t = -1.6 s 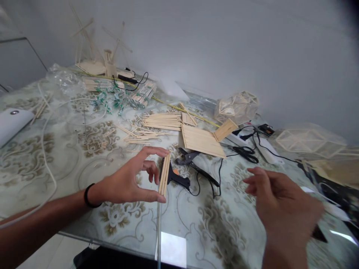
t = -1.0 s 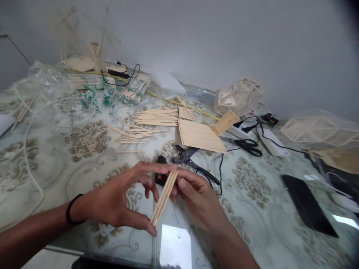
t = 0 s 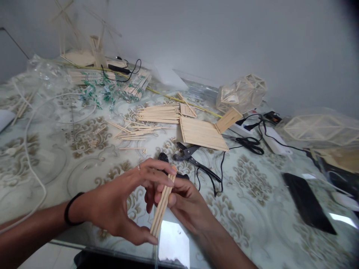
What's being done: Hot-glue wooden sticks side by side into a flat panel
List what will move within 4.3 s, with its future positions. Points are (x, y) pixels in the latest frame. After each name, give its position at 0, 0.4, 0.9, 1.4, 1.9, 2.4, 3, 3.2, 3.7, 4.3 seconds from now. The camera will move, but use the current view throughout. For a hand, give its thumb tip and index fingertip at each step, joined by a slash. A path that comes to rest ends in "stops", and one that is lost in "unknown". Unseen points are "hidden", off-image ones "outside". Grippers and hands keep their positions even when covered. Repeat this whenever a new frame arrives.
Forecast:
small panel of wooden sticks: (163, 204) (163, 204) (162, 200) (161, 195) (160, 195) (160, 198) (163, 207) (163, 208) (165, 211) (146, 162)
black hot glue gun: (164, 158) (164, 158) (164, 158) (164, 158) (164, 158) (164, 158) (164, 158) (164, 158) (164, 158) (166, 170)
left hand: (157, 247)/(176, 190) (155, 247)/(175, 189) (159, 244)/(170, 186) (160, 233)/(166, 183) (163, 238)/(162, 184) (163, 241)/(157, 186) (158, 245)/(160, 204) (158, 249)/(162, 203) (159, 252)/(167, 200) (150, 189)/(148, 152)
right hand: (169, 197)/(159, 195) (169, 199)/(158, 202) (161, 213)/(152, 212) (157, 221)/(150, 215) (158, 228)/(148, 227) (161, 237)/(148, 224) (164, 207)/(152, 215) (172, 195)/(155, 200) (181, 179)/(165, 188) (175, 171)/(171, 163)

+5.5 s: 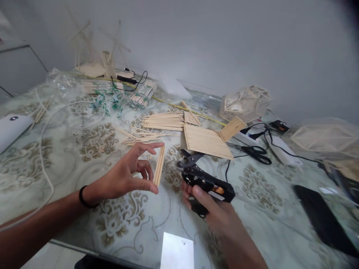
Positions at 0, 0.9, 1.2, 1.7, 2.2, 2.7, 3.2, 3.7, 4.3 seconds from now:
small panel of wooden sticks: (159, 167) (162, 175) (163, 175) (162, 175) (163, 176) (163, 177) (163, 179) (165, 181) (165, 184)
black hot glue gun: (206, 185) (195, 204) (195, 204) (195, 204) (196, 201) (198, 198) (199, 197) (201, 194) (203, 191)
left hand: (158, 193)/(153, 158) (157, 210)/(158, 161) (156, 211)/(158, 162) (156, 212)/(159, 162) (156, 211)/(160, 162) (156, 214)/(160, 163) (155, 218)/(160, 165) (155, 220)/(161, 167) (154, 226)/(162, 167)
right hand: (192, 183)/(185, 192) (173, 215)/(171, 207) (174, 217)/(170, 196) (174, 214)/(174, 191) (175, 209)/(174, 189) (176, 203)/(174, 186) (176, 199)/(172, 186) (179, 197)/(176, 192) (180, 191)/(174, 187)

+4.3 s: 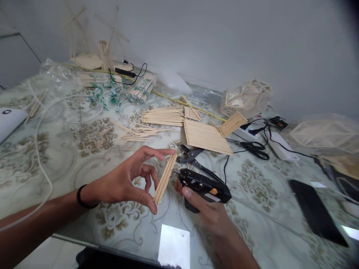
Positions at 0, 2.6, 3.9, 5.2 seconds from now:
small panel of wooden sticks: (165, 179) (166, 187) (133, 134) (165, 180)
black hot glue gun: (204, 186) (207, 179) (171, 174) (171, 174)
left hand: (154, 220)/(162, 162) (151, 236)/(166, 168) (137, 161)/(129, 123) (161, 216)/(172, 173)
right hand: (180, 186)/(173, 182) (185, 180)/(181, 180) (149, 144)/(144, 145) (168, 177)/(185, 160)

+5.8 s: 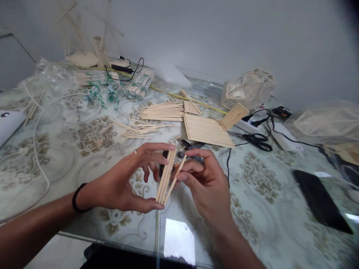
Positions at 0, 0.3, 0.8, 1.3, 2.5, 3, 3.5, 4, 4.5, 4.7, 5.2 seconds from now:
single wooden stick: (176, 179) (172, 179) (171, 180) (169, 178) (169, 177) (167, 180) (166, 179) (166, 176) (165, 180) (164, 179) (166, 177)
left hand: (163, 213)/(173, 168) (163, 213)/(173, 169) (165, 218)/(176, 170) (163, 217)/(169, 166) (162, 219)/(167, 165) (162, 221)/(166, 163) (163, 222)/(159, 156) (164, 217)/(154, 162) (161, 224)/(152, 162) (162, 222)/(150, 162) (163, 217)/(149, 164)
right hand: (172, 169)/(187, 156) (183, 164)/(181, 154) (181, 166)/(180, 153) (166, 198)/(180, 145) (160, 210)/(175, 148) (157, 213)/(175, 147) (155, 204)/(174, 149) (153, 196)/(172, 147) (158, 202)/(171, 147) (157, 205)/(172, 149) (155, 201)/(172, 148)

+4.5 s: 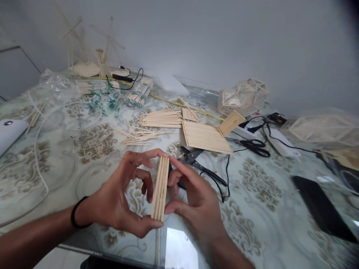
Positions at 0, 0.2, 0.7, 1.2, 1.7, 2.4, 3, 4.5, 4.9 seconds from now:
left hand: (161, 235)/(151, 171) (162, 232)/(150, 171) (163, 227)/(149, 172) (163, 228)/(147, 175) (161, 225)/(147, 177) (162, 224)/(146, 178) (163, 221)/(146, 179) (163, 223)/(148, 187) (162, 224)/(145, 190)
right hand: (158, 211)/(170, 156) (157, 215)/(171, 157) (155, 210)/(171, 156) (156, 200)/(171, 159) (155, 198)/(169, 159) (155, 199)/(171, 160) (158, 208)/(170, 158) (158, 204)/(170, 154) (157, 211)/(172, 157)

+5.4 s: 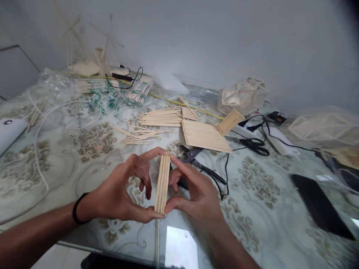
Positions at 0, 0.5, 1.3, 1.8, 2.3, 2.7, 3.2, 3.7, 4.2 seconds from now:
small panel of wooden sticks: (162, 184) (156, 190) (156, 183) (162, 184) (159, 177) (156, 171) (155, 163) (155, 163) (153, 165)
single wooden stick: (167, 185) (161, 191) (159, 183) (166, 185) (162, 177) (159, 171) (158, 163) stops
left hand: (161, 218)/(145, 188) (157, 233)/(150, 181) (152, 209)/(150, 181) (158, 211)/(158, 181) (155, 198)/(150, 178) (153, 191)/(149, 172) (157, 190)/(144, 163) (158, 191)/(144, 169) unknown
right hand: (155, 201)/(171, 154) (153, 201)/(165, 158) (165, 185)/(159, 191) (168, 187)/(159, 207) (169, 186)/(157, 203) (170, 186)/(153, 197) (161, 194)/(147, 189) (155, 195)/(154, 190) (155, 188)/(159, 196)

